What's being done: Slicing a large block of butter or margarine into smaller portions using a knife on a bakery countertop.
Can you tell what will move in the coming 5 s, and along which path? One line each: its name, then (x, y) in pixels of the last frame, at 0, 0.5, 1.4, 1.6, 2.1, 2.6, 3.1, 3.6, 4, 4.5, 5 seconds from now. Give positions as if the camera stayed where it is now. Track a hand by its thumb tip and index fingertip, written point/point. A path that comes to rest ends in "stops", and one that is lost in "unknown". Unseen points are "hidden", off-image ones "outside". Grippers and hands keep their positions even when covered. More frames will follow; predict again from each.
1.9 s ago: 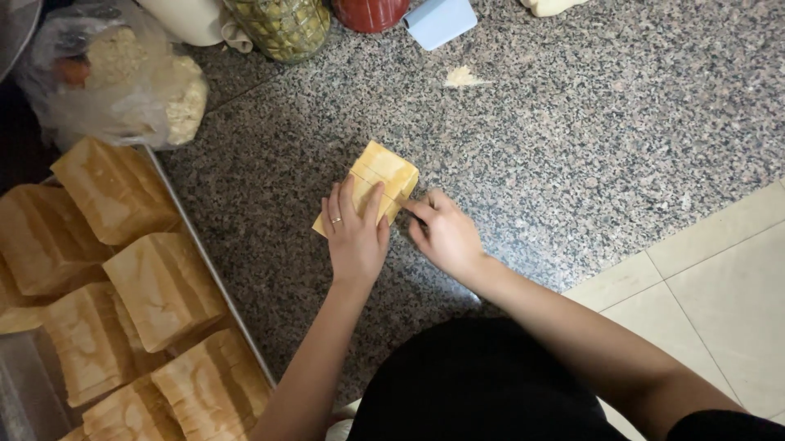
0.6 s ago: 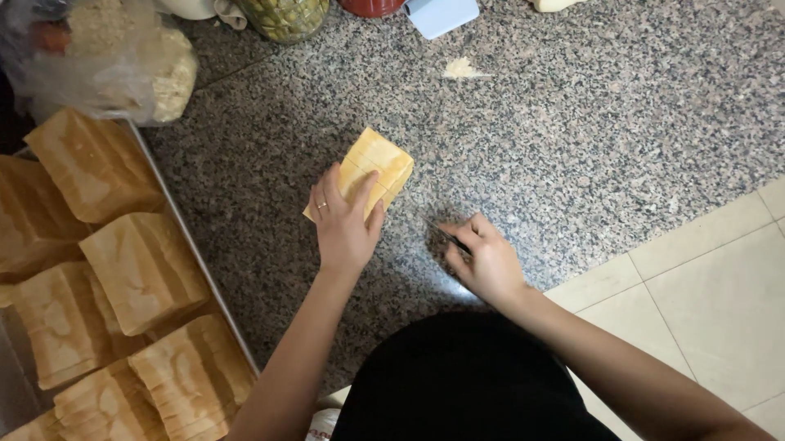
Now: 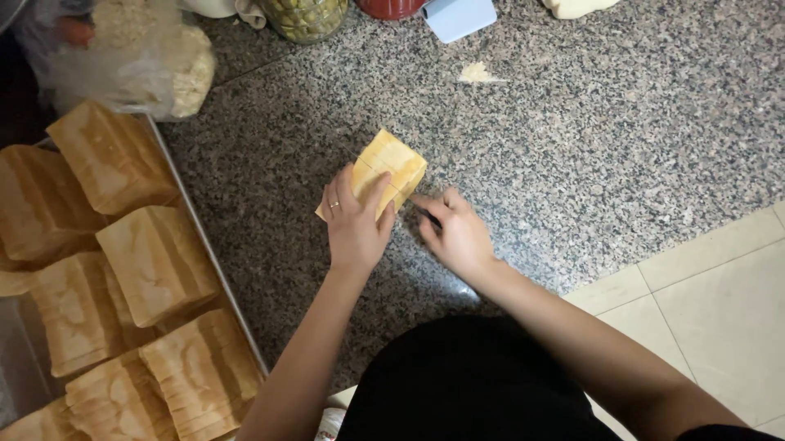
black-handled knife: (402, 194) (426, 212) (426, 209) (408, 192) (446, 225) (412, 201) (426, 211) (427, 211) (419, 208) (429, 216) (403, 195)
left hand: (391, 200)/(389, 175) (391, 202)/(390, 174) (395, 206)/(364, 169) stops
right hand: (422, 222)/(414, 203) (454, 240)/(444, 224) (450, 240)/(441, 222) (421, 218)/(414, 204) (476, 261)/(466, 243) (434, 230)/(427, 212) (450, 242)/(442, 224) (456, 244)/(447, 227) (443, 239)/(436, 221) (459, 249)/(450, 230) (420, 223)/(414, 206)

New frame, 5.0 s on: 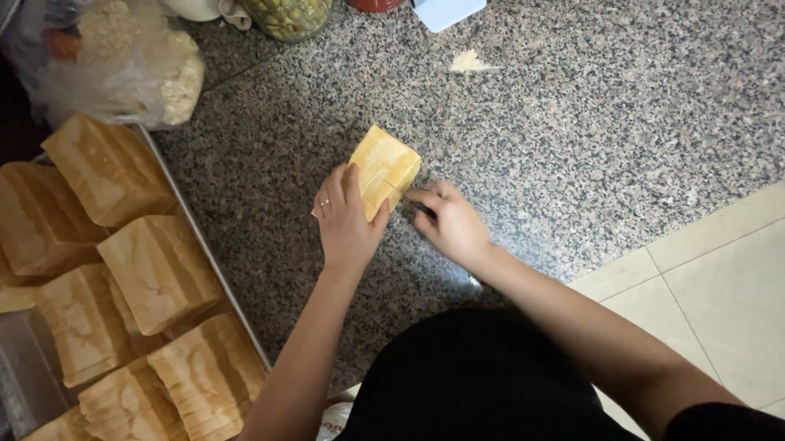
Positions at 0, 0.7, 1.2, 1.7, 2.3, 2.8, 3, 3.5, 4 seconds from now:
black-handled knife: (397, 189) (422, 208) (415, 201) (409, 197) (437, 216) (403, 190) (422, 204) (411, 197) (441, 214)
right hand: (415, 216)/(409, 199) (450, 238)/(441, 220) (439, 229)/(431, 213) (428, 223)/(423, 209) (470, 248)/(461, 231) (422, 218)/(416, 206) (448, 234)/(439, 218) (435, 223)/(424, 208) (476, 251)/(465, 233)

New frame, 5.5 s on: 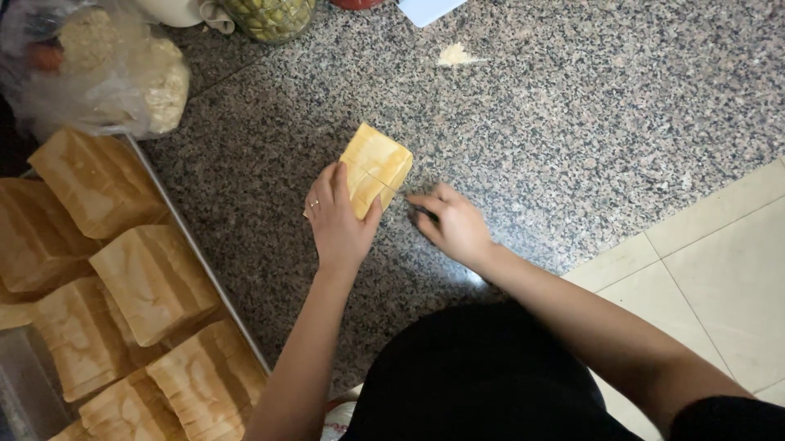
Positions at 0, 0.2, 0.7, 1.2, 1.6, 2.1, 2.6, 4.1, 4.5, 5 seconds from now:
black-handled knife: (397, 191) (431, 215) (388, 186) (435, 215) (393, 189) (433, 214) (404, 200) (399, 193) (425, 211) (398, 193)
right hand: (421, 217)/(413, 203) (461, 244)/(454, 231) (406, 209)/(399, 197) (468, 250)/(458, 232) (416, 214)/(408, 199) (464, 246)/(454, 229) (427, 225)/(419, 207) (416, 215)/(408, 202) (450, 237)/(443, 222) (411, 214)/(404, 201)

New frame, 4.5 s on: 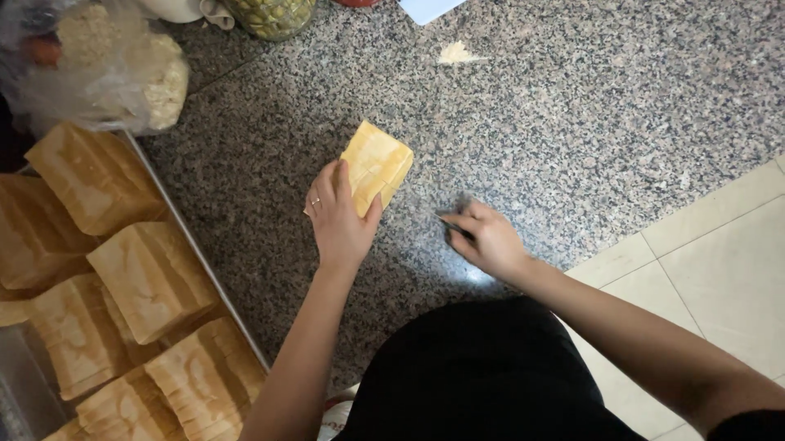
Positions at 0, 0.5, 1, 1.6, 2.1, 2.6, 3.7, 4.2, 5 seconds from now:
black-handled knife: (424, 208) (398, 190) (433, 214) (396, 191) (416, 205) (424, 209) (454, 145) (427, 143) (412, 187)
pale yellow loaf-shaped block: (362, 173) (361, 173) (362, 175) (361, 174) (362, 173) (361, 174) (367, 175) (370, 164) (377, 154)
left hand: (380, 197)/(346, 164) (377, 197)/(346, 164) (378, 198)/(346, 165) (378, 196)/(344, 165) (379, 198)/(346, 164) (377, 195)/(344, 164) (379, 213)/(331, 172) (385, 203)/(328, 169) (393, 190)/(350, 150)
right hand: (450, 234)/(443, 220) (411, 212)/(404, 199) (465, 244)/(455, 229) (412, 209)/(403, 197) (438, 226)/(426, 216) (449, 233)/(440, 221) (487, 194)/(483, 176) (455, 191)/(450, 166) (460, 228)/(447, 210)

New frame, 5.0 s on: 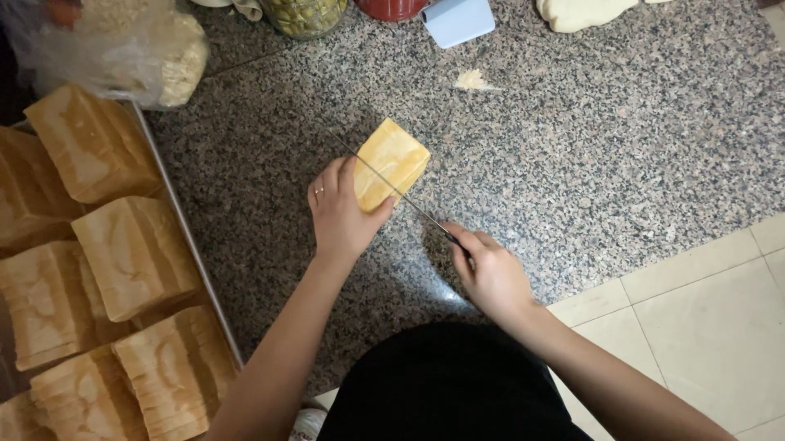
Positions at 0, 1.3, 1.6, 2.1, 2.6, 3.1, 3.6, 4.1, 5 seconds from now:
black-handled knife: (412, 205) (387, 187) (421, 215) (381, 180) (406, 207) (383, 184) (412, 208) (389, 192) (392, 194)
right hand: (453, 251)/(443, 231) (417, 222)/(411, 207) (464, 262)/(455, 242) (409, 212)/(403, 197) (453, 255)/(444, 232) (412, 216)/(406, 203) (457, 255)/(450, 235) (416, 224)/(411, 210) (415, 228)/(410, 210)

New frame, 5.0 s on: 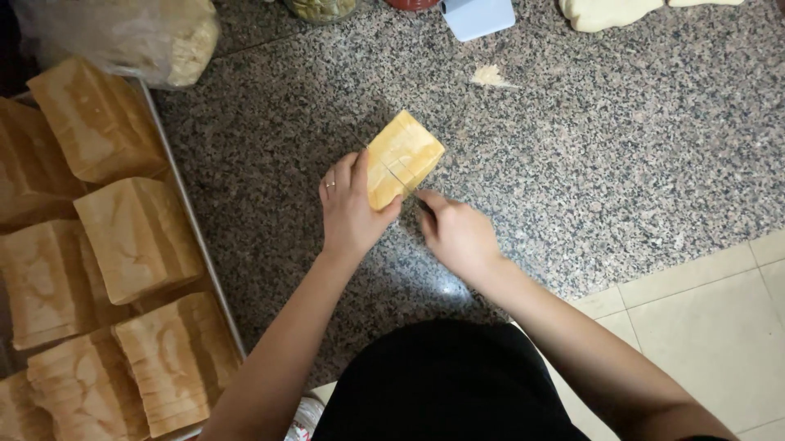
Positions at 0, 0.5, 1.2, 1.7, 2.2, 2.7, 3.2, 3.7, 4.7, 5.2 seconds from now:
black-handled knife: (404, 185) (432, 217) (432, 222) (400, 188) (441, 231) (405, 193) (431, 220) (425, 208) (441, 225) (406, 191)
left hand: (398, 203)/(366, 153) (397, 201)/(370, 152) (395, 200)/(387, 164) (395, 200)/(383, 161) (396, 204)/(364, 150) (394, 205)/(363, 152) (396, 204)/(363, 152) (389, 203)/(365, 165) stops
right hand: (426, 220)/(421, 202) (465, 261)/(458, 243) (450, 254)/(451, 242) (413, 214)/(410, 201) (462, 263)/(455, 247) (419, 220)/(416, 205) (450, 248)/(443, 234) (443, 236)/(438, 221) (462, 256)/(455, 241) (416, 211)/(411, 198)

